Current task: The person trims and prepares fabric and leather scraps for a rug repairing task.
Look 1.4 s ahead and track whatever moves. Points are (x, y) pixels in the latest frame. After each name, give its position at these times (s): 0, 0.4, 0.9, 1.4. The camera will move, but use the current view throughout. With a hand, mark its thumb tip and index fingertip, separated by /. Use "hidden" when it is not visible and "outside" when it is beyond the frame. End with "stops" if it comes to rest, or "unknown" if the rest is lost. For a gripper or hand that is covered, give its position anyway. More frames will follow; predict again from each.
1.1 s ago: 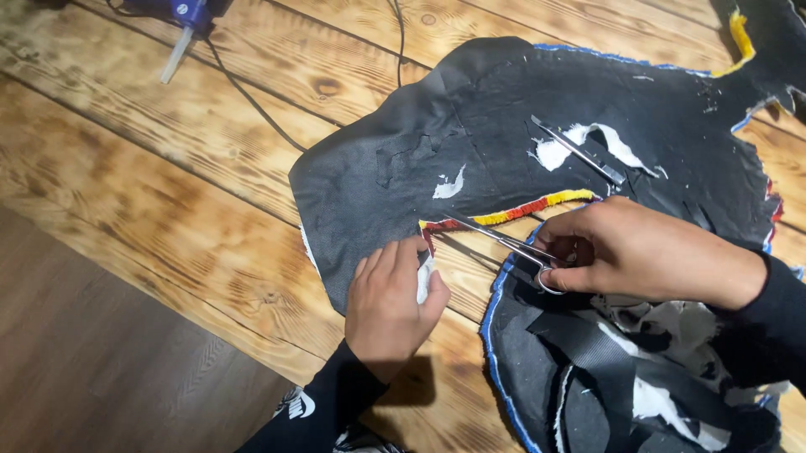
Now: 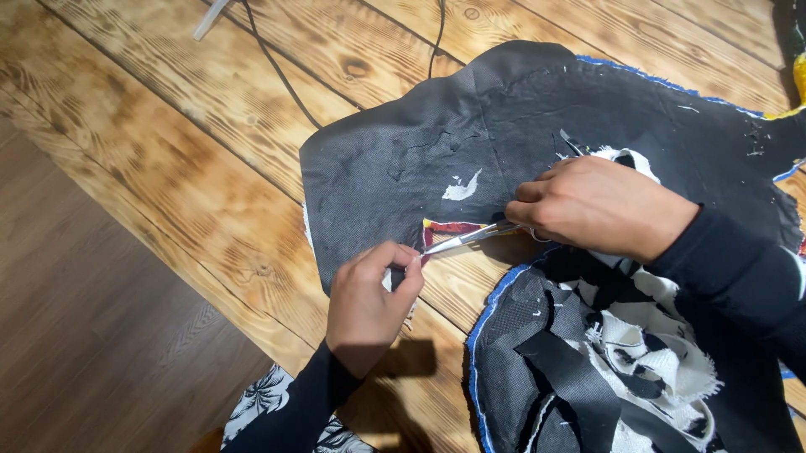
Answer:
metal scissors: (479, 234) (483, 226) (472, 217) (474, 222)
right hand: (537, 227)/(508, 207) (534, 217)/(502, 197) (520, 198)/(496, 186) (519, 205)/(497, 192)

